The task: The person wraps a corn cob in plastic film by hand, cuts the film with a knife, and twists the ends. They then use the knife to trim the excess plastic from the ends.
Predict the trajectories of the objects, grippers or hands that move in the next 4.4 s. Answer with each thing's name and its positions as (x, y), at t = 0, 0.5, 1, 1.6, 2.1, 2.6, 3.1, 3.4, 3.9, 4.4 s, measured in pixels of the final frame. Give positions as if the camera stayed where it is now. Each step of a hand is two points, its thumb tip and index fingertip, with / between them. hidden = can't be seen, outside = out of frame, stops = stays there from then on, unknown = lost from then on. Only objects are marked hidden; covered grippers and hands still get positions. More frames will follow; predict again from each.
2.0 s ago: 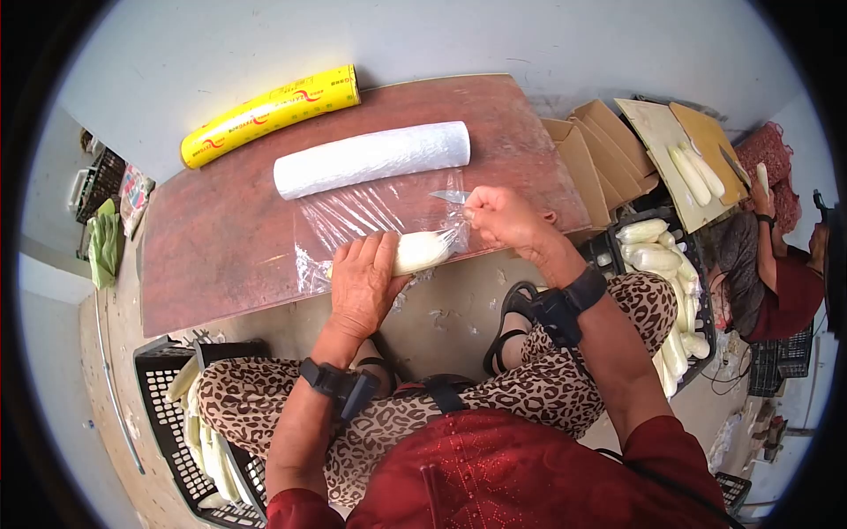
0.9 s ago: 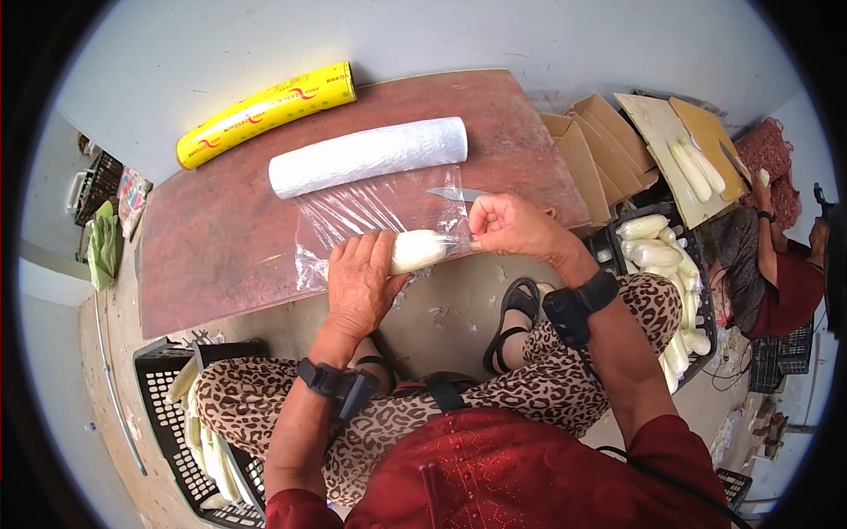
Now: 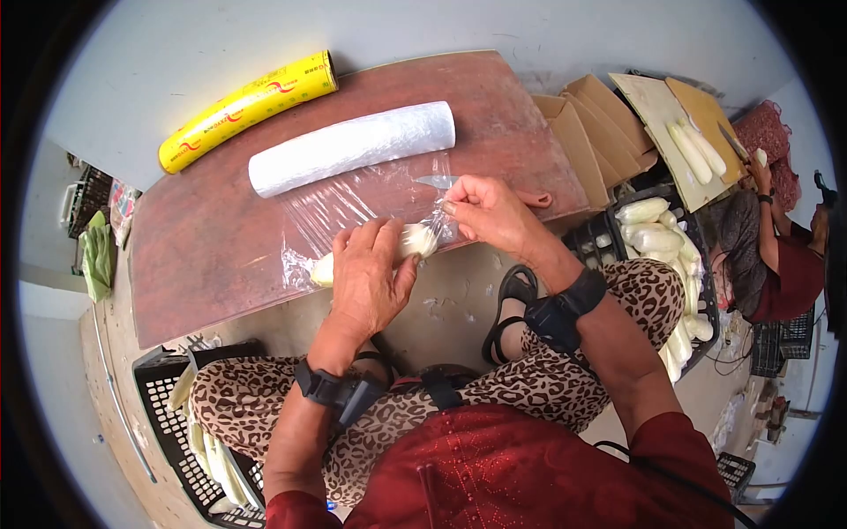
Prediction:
left hand: (418, 259)/(398, 224) (399, 242)/(394, 239) (395, 239)/(390, 240) stops
right hand: (445, 207)/(445, 212) (460, 191)/(458, 192) (445, 242)/(447, 233) (473, 211)/(472, 202) (458, 236)/(457, 231) (478, 207)/(482, 201) (451, 230)/(454, 220) (457, 221)/(456, 219) (477, 193)/(474, 192) (456, 227)/(465, 218)

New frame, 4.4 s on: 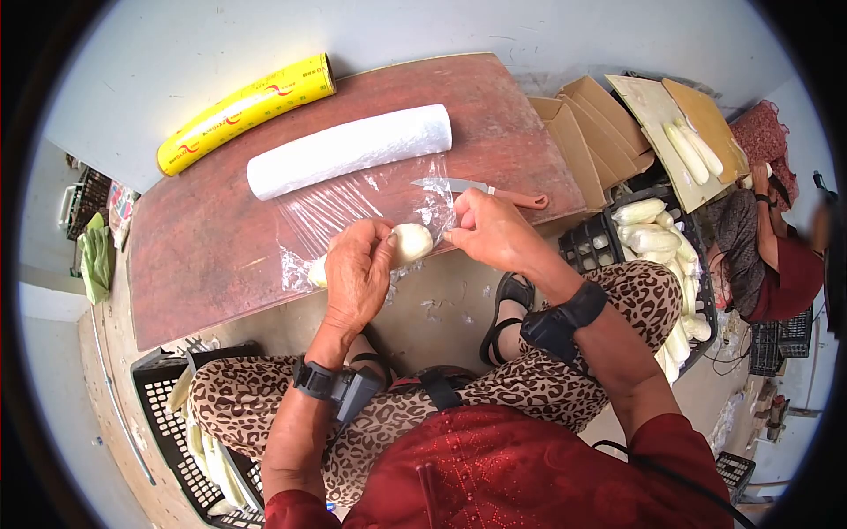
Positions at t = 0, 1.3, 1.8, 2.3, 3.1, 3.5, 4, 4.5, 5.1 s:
right hand: (453, 229)/(462, 220) (480, 218)/(478, 216) (473, 228)/(476, 226) (452, 224)/(451, 209) (461, 197)/(461, 188) (438, 205)/(442, 205) (467, 173)/(464, 178) (442, 205)/(450, 208) (453, 178)/(452, 187)

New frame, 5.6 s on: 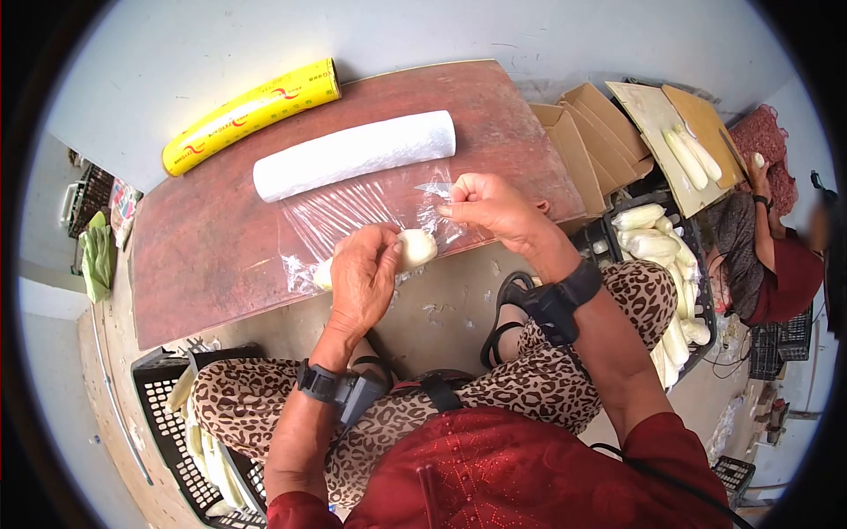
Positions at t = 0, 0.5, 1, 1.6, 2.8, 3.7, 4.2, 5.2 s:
left hand: (393, 244)/(389, 250) (395, 246)/(392, 246) (395, 246)/(391, 249) (393, 243)/(389, 249) (393, 243)/(387, 248) (382, 240)/(379, 237) (314, 270)/(309, 251) (287, 252)/(278, 248)
right hand: (440, 211)/(454, 208) (474, 175)/(477, 175) (450, 187)/(447, 197) (451, 190)/(456, 192) (478, 165)/(486, 171) (414, 268)/(392, 237) (411, 276)/(390, 243) (416, 270)/(387, 236)

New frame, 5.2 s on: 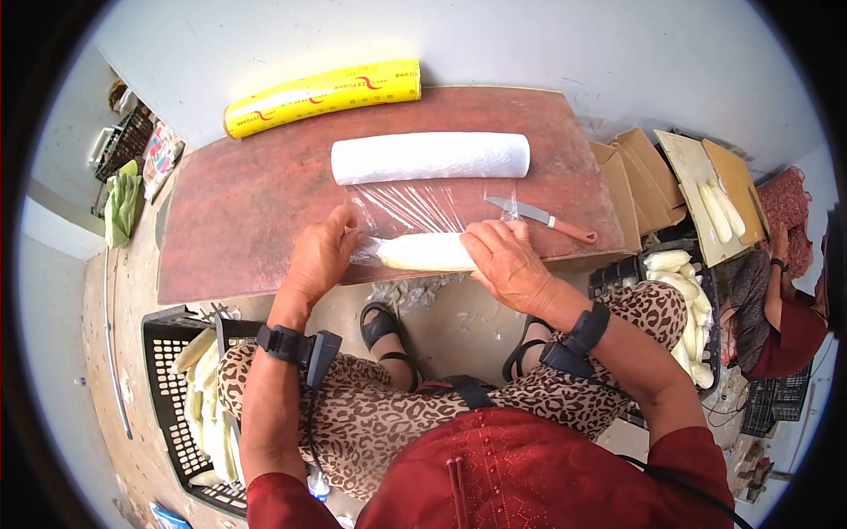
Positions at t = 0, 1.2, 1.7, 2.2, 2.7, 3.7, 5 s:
left hand: (358, 234)/(349, 228) (433, 286)/(431, 242) (419, 286)/(393, 257) (441, 280)/(453, 243) (437, 277)/(441, 226) (417, 281)/(404, 248) (439, 266)/(431, 220)
right hand: (480, 274)/(463, 238) (482, 273)/(464, 242) (482, 278)/(466, 241) (482, 277)/(467, 239) (487, 270)/(483, 233) (467, 272)/(466, 236) (474, 262)/(475, 226)

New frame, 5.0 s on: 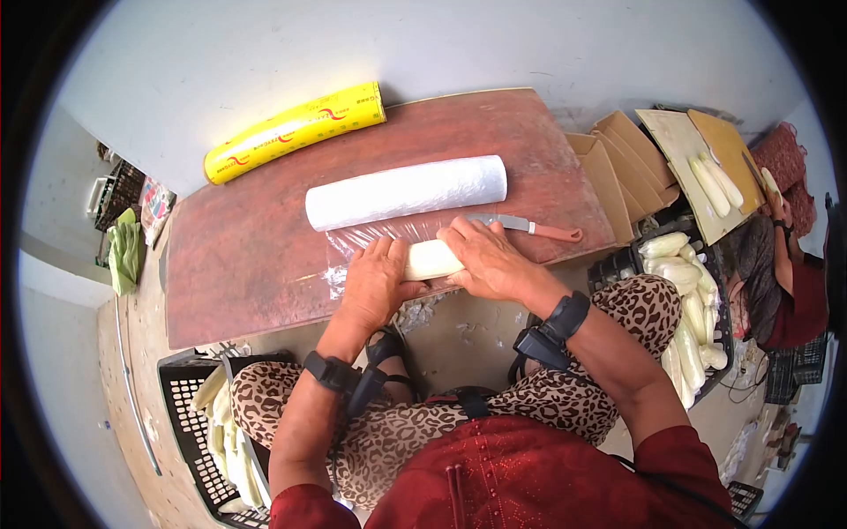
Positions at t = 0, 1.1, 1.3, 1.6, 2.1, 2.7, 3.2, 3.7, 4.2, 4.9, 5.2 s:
white roll of plastic film: (406, 190) (406, 190) (406, 190) (406, 190) (387, 184) (392, 161) (380, 149) (378, 130) (384, 135) stops
left hand: (419, 290)/(405, 246) (400, 286)/(399, 233) (437, 298)/(430, 245) (440, 289)/(428, 239) (438, 279)/(424, 245) (441, 281)/(428, 247) (441, 273)/(428, 239) (442, 273)/(427, 231) (438, 279)/(425, 236) stops
right hand: (453, 281)/(450, 246) (453, 285)/(452, 257) (452, 283)/(450, 255) (446, 249)/(443, 226) (460, 214)/(437, 194) (449, 174)/(429, 139) (429, 138)/(421, 115) (419, 154)/(405, 120) (459, 157)/(452, 146) (493, 234)/(487, 218) (528, 224)/(527, 208)

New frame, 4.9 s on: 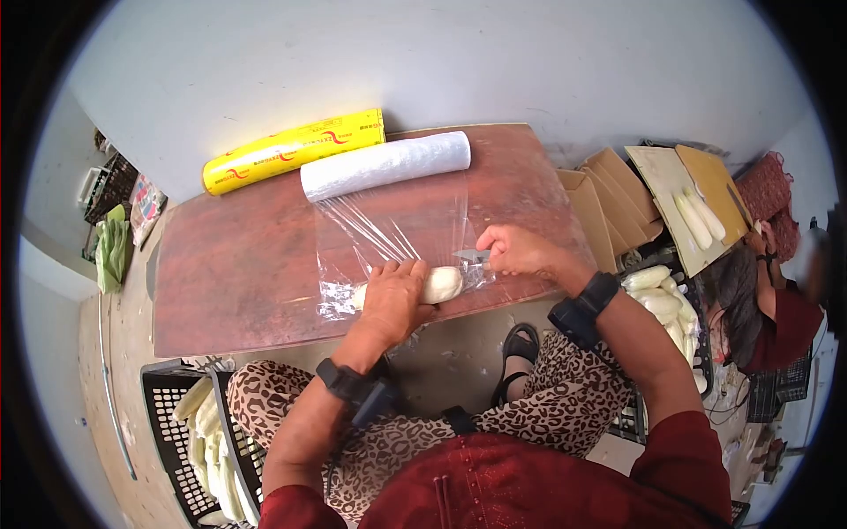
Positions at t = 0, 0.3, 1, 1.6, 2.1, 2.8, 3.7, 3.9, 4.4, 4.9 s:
knife with orange handle: (510, 261) (515, 257) (544, 239) stops
right hand: (486, 268)/(480, 252) (519, 259)/(519, 244) (495, 286)/(491, 264) (501, 288)/(501, 284) (506, 274)/(495, 255) (509, 263)/(505, 257) (502, 267)/(500, 264) (491, 266)/(489, 264) (490, 250)/(488, 232) (441, 305)/(432, 267)

